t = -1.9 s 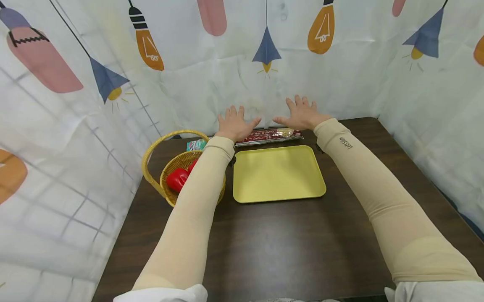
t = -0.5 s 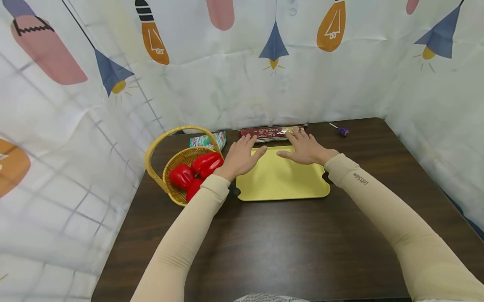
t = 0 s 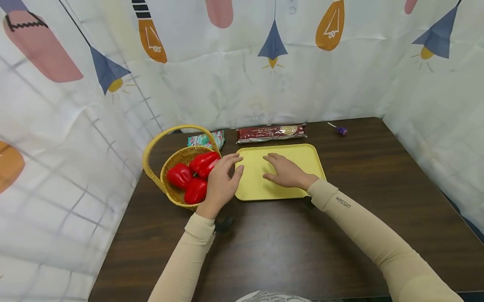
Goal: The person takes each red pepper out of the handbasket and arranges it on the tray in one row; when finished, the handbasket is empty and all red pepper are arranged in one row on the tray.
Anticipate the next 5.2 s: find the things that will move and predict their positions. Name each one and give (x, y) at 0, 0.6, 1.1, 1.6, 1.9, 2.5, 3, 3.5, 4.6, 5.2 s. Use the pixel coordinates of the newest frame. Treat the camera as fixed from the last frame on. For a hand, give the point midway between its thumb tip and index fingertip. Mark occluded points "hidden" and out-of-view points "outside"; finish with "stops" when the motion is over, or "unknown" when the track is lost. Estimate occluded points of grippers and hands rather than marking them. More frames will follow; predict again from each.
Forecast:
red bell pepper: (204, 162) (204, 162) (204, 162) (204, 162) (207, 163) (203, 165) (205, 165) (210, 164) (243, 155) (250, 159)
left hand: (236, 162) (151, 178) (142, 181) (153, 176) stops
right hand: (257, 167) (235, 168) (213, 163) (207, 164) (204, 164) (197, 165) (196, 166) (200, 165) (239, 155) (245, 157)

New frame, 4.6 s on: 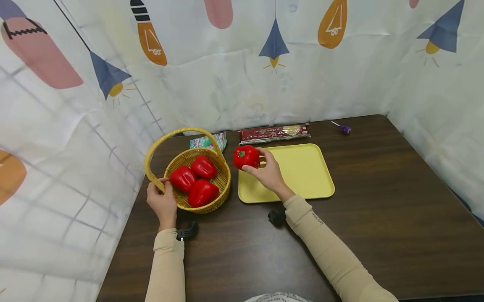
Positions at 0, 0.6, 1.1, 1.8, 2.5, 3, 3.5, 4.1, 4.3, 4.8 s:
right hand: (242, 157) (248, 159) (247, 161) (244, 161) (243, 162) (251, 151) (213, 170) (195, 184) (195, 186) (192, 192)

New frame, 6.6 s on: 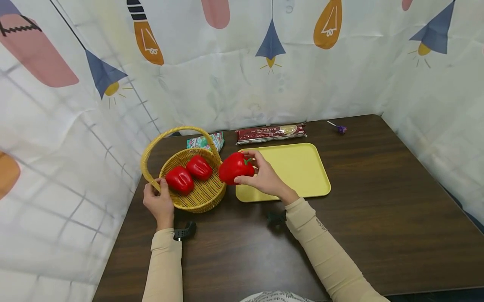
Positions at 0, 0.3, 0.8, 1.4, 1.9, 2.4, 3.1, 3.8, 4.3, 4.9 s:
red bell pepper: (237, 169) (249, 160) (267, 150) (272, 156) (269, 162) (267, 163) stops
right hand: (231, 166) (243, 155) (261, 145) (262, 153) (259, 159) (258, 158) (259, 159) (259, 159) (255, 154) (215, 174)

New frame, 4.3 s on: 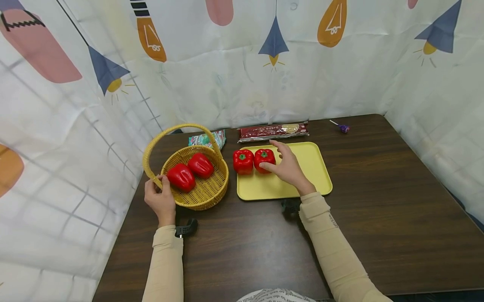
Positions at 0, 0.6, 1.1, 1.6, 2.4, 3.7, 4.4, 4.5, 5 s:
red bell pepper: (200, 164) (200, 164) (200, 164) (198, 166) (197, 164) (197, 168) (208, 170) (212, 171) (236, 174)
right hand: (257, 152) (216, 172) (191, 180) (189, 168) (191, 165) (188, 168) (200, 167) (203, 168) (229, 175)

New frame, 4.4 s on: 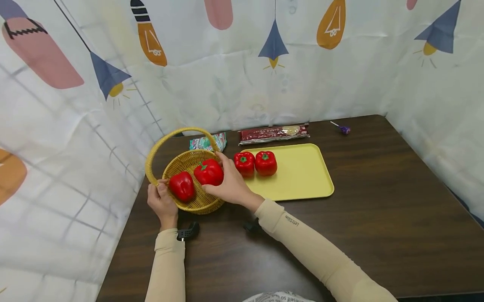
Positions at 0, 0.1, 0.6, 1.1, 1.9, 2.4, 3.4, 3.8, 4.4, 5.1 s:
red bell pepper: (209, 173) (212, 174) (237, 177) (264, 170) (296, 160) (296, 161) (292, 160) (290, 160) stops
right hand: (200, 170) (204, 171) (229, 177) (257, 169) (291, 159) (290, 161) (286, 160) (284, 160) (283, 160) (291, 154)

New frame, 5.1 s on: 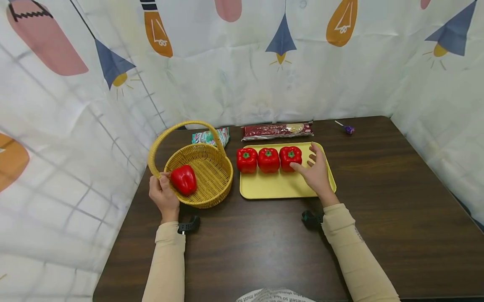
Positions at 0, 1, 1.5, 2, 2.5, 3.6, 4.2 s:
red bell pepper: (183, 180) (183, 180) (183, 180) (184, 179) (184, 179) (186, 183) (195, 175)
right hand: (295, 152) (209, 177) (188, 178) (182, 174) (179, 172) (176, 179) (184, 170)

